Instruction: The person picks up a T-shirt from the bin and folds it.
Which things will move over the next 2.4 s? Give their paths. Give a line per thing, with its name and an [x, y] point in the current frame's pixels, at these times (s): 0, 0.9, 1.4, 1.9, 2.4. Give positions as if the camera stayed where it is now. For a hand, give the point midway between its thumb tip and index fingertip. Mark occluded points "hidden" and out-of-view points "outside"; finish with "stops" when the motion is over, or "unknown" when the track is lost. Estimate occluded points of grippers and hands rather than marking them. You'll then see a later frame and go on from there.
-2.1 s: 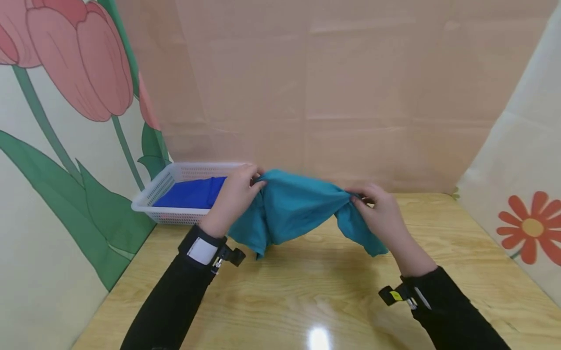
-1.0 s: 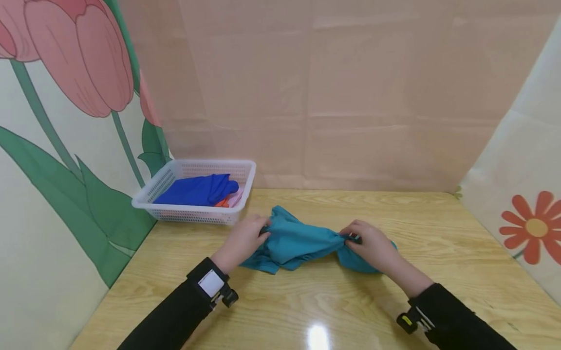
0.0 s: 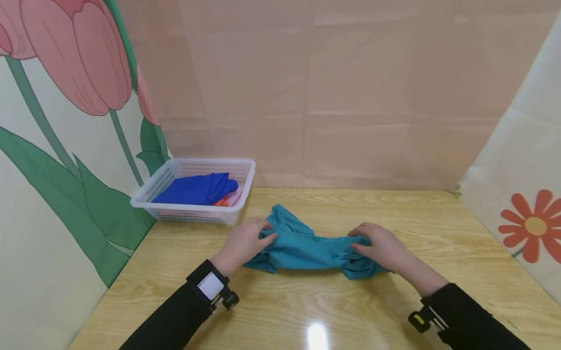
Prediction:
teal T-shirt: [313, 251] [317, 252] [318, 250] [316, 235] [322, 223]
left hand: [289, 234] [300, 227] [295, 213] [277, 175] [254, 155]
right hand: [365, 241] [390, 233] [393, 237] [398, 212] [421, 183]

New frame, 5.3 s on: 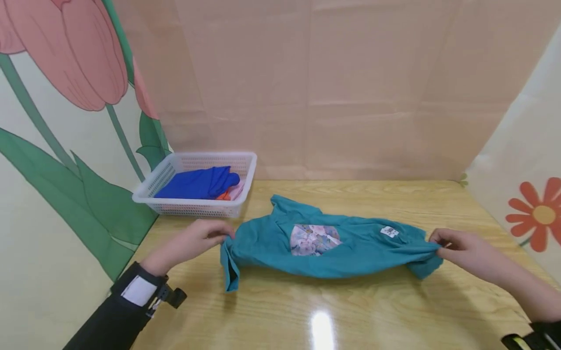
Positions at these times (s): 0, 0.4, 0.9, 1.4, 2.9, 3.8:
teal T-shirt: [329, 245] [327, 253] [327, 253] [329, 255] [332, 254] [334, 235]
left hand: [245, 240] [246, 250] [244, 252] [266, 228] [292, 207] [283, 166]
right hand: [446, 248] [439, 266] [438, 274] [420, 235] [419, 225] [430, 184]

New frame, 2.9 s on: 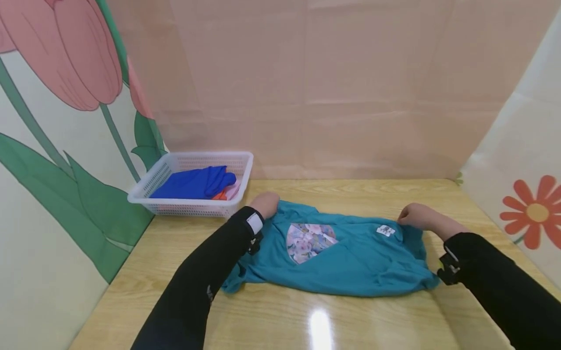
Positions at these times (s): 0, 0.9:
teal T-shirt: [329, 253] [330, 234]
left hand: [288, 206] [279, 165]
right hand: [414, 223] [425, 183]

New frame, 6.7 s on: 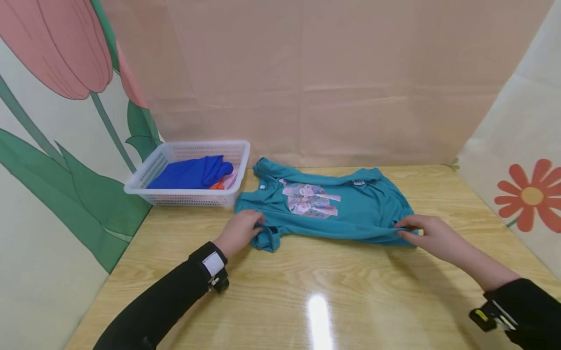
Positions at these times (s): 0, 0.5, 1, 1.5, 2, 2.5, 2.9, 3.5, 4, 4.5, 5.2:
teal T-shirt: [324, 207] [325, 202] [325, 211] [326, 221] [328, 216] [334, 219] [337, 222] [336, 222] [335, 222] [335, 222] [336, 212]
left hand: [277, 227] [268, 213] [259, 242] [268, 274] [263, 257] [271, 219] [285, 198] [285, 195] [281, 176] [279, 177] [282, 156]
right hand: [411, 232] [421, 216] [429, 244] [424, 265] [438, 247] [444, 224] [414, 210] [411, 210] [400, 181] [387, 186] [403, 166]

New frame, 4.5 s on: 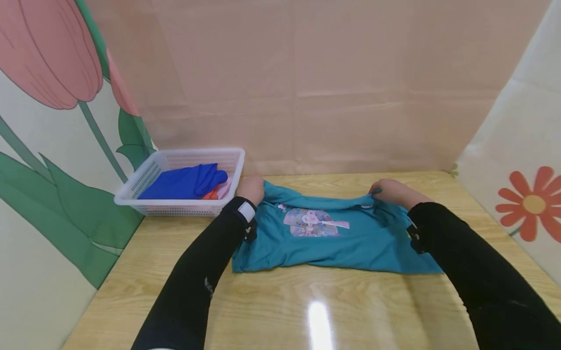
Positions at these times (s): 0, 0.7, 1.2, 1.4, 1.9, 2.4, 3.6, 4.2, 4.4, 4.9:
teal T-shirt: [333, 231] [334, 221] [334, 233] [333, 235] [334, 236] [335, 236] [330, 233] [324, 228] [322, 228] [331, 229]
left hand: [274, 185] [277, 164] [270, 196] [266, 220] [267, 241] [258, 243] [277, 233] [281, 218] [285, 218] [341, 233]
right hand: [386, 194] [402, 173] [410, 206] [409, 225] [417, 211] [419, 223] [398, 249] [378, 251] [370, 248] [371, 218]

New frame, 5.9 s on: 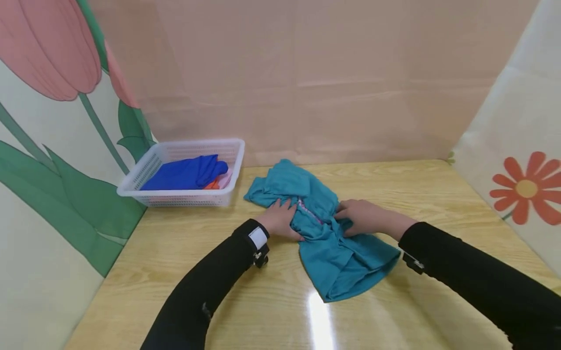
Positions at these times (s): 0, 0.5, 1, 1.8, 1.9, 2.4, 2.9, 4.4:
teal T-shirt: [321, 228] [313, 227] [307, 218] [305, 216] [307, 218] [307, 218] [307, 218] [315, 221]
left hand: [315, 221] [315, 219] [313, 209] [308, 200] [302, 208] [279, 244] [283, 257] [290, 221]
right hand: [353, 227] [339, 230] [330, 222] [335, 211] [344, 214] [358, 260] [359, 271] [407, 216]

